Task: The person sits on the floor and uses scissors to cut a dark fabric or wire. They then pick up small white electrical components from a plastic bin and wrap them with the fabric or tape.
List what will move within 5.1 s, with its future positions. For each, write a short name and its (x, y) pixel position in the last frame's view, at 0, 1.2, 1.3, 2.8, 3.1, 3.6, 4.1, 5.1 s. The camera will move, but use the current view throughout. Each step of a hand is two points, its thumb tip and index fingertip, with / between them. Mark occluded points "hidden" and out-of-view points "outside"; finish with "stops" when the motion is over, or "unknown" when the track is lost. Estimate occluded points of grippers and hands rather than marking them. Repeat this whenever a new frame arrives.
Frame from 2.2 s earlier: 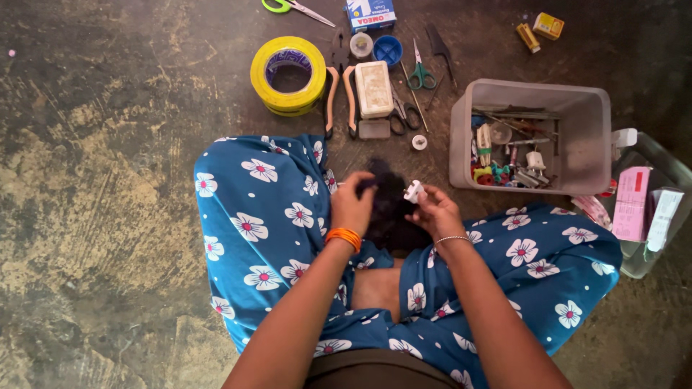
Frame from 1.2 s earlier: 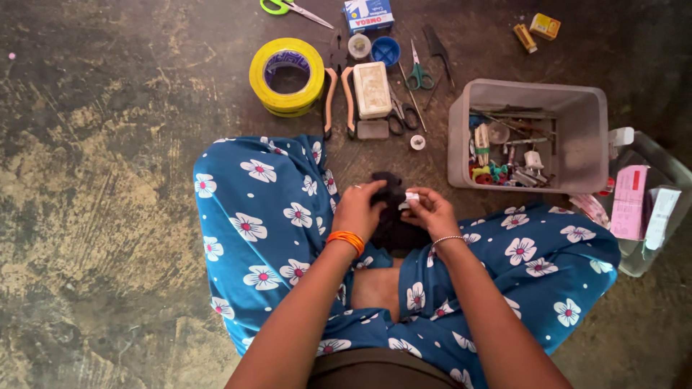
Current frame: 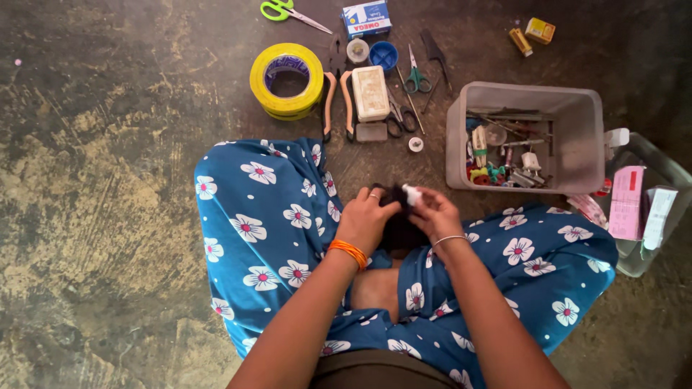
dark cloth: (398, 219) (401, 212) (398, 212) (377, 213) (396, 219) (396, 222) (392, 229) (404, 216)
white two-pin plug: (412, 194) hidden hidden (410, 202) (404, 187) (370, 155) (368, 149) (370, 146)
left hand: (385, 216)/(397, 207) (390, 214)/(407, 200) (384, 215)/(399, 196) (363, 184)/(351, 173) (381, 202)/(374, 184) (376, 205)/(372, 187) (379, 204)/(372, 188) (385, 199)/(377, 183)
right hand: (421, 199)/(418, 189) (405, 218)/(405, 197) (402, 217)/(404, 195) (423, 194)/(409, 190) (406, 190)/(407, 181) (389, 169)/(384, 146) (382, 180)/(365, 161) (491, 151)/(496, 124)

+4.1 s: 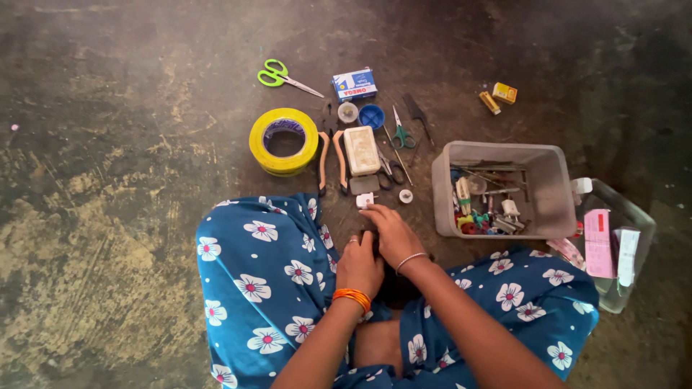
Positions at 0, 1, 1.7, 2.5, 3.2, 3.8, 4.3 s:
dark cloth: (394, 279) (404, 266) (403, 266) (402, 257) (390, 259) (398, 256) (398, 257)
small round clear plastic container: (477, 185) (478, 180) (484, 187) (404, 258) (403, 242) hidden hidden
left hand: (379, 255)/(372, 239) (385, 250)/(376, 234) (383, 248)/(374, 233) (394, 258)/(404, 245) (381, 244)/(379, 228) (398, 272)/(414, 261) (393, 270)/(404, 265)
right hand: (381, 231)/(363, 213) (479, 198)/(481, 173) (477, 200)/(488, 176) (401, 270)/(404, 255) (407, 245)/(401, 241) (415, 242)/(395, 247) (413, 240)/(396, 250)

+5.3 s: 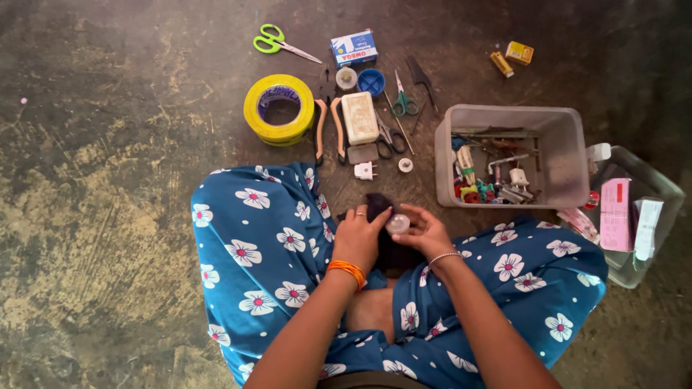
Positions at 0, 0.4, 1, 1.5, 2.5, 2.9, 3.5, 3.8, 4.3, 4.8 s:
small round clear plastic container: (398, 224) (401, 224) (405, 225) (403, 224) (402, 223) (414, 214) (400, 223) (392, 227) (399, 224) (407, 221)
left hand: (373, 231)/(389, 208) (386, 241)/(406, 220) (388, 235)/(404, 217) (386, 232)/(399, 210) (383, 233)/(395, 209) (377, 238)/(393, 220) (382, 234)/(403, 212) (378, 230)/(387, 207) (385, 236)/(408, 214) (377, 231)/(390, 213)
right hand: (398, 239)/(401, 210) (403, 238)/(406, 214) (402, 239)/(407, 218) (398, 238)/(406, 217) (398, 239)/(407, 217) (408, 223)/(421, 206) (397, 235)/(400, 215) (390, 246)/(395, 221) (404, 230)/(406, 205) (412, 231)/(415, 216)

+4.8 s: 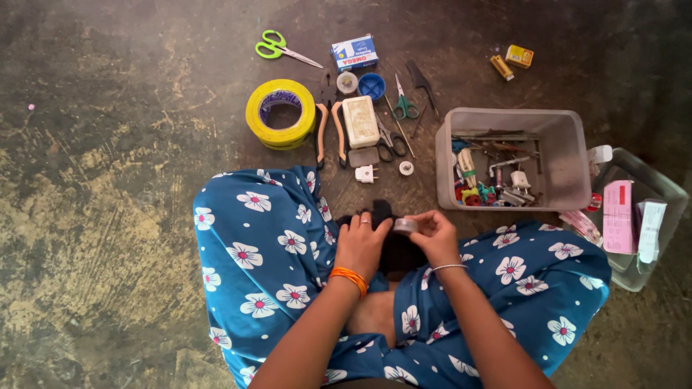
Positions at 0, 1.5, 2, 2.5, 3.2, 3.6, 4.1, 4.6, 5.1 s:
left hand: (376, 236)/(389, 218) (374, 250)/(398, 212) (380, 244)/(403, 218) (387, 245)/(413, 227) (382, 236)/(391, 207) (389, 243)/(419, 225) (386, 241)/(421, 224) (383, 239)/(402, 209) (388, 242)/(413, 217)
right hand: (411, 235)/(414, 220) (404, 230)/(400, 222) (413, 223)/(403, 223) (422, 213)/(400, 213) (421, 215)/(404, 212) (428, 214)/(404, 220) (423, 218)/(406, 230) (437, 207)/(405, 209) (438, 207)/(403, 214)

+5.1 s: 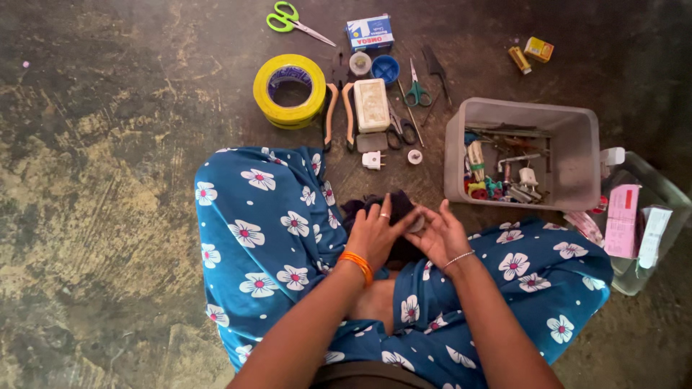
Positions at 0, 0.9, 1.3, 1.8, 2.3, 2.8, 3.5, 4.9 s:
small round clear plastic container: (415, 223) (429, 187) (435, 170) (436, 136) (433, 126) stops
translucent plastic bin: (522, 153) (522, 153) (522, 153) (522, 153) (522, 153) (522, 153) (529, 164) (528, 166)
left hand: (393, 231)/(421, 207) (369, 222)/(375, 183) (368, 221)/(377, 182) (371, 220)/(381, 182) (373, 219)/(381, 181) (371, 220)/(381, 184) (374, 223)/(386, 187) (373, 225)/(382, 190)
right hand: (447, 199)/(409, 203) (410, 210)/(405, 193) (433, 179)/(438, 161) (445, 132)/(442, 127) (443, 119)/(433, 113) (502, 199)/(504, 192) (472, 199)/(482, 202) (417, 207)/(426, 196)

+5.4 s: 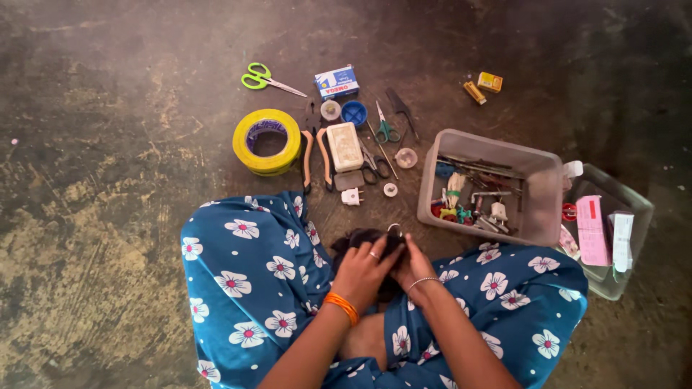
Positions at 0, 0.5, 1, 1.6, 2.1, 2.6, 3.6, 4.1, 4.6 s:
small silver padlock: (395, 234) (400, 240) (394, 250) (410, 254) (403, 257) (393, 252) (371, 262) (372, 260) (377, 259)
left hand: (379, 271)/(395, 247) (383, 271)/(397, 255) (372, 258)/(376, 239) (385, 277)/(402, 250) (377, 273)/(400, 245) (359, 259)/(366, 218) (358, 251)/(363, 239) (360, 251)/(365, 237) (363, 257)/(370, 242)
right hand: (410, 236)/(391, 237) (418, 230)/(387, 235) (420, 231)/(385, 236) (423, 228)/(401, 239) (412, 224)/(375, 230) (414, 230)/(390, 227) (376, 270)/(374, 242) (370, 269)/(374, 247) (374, 265)/(375, 250)

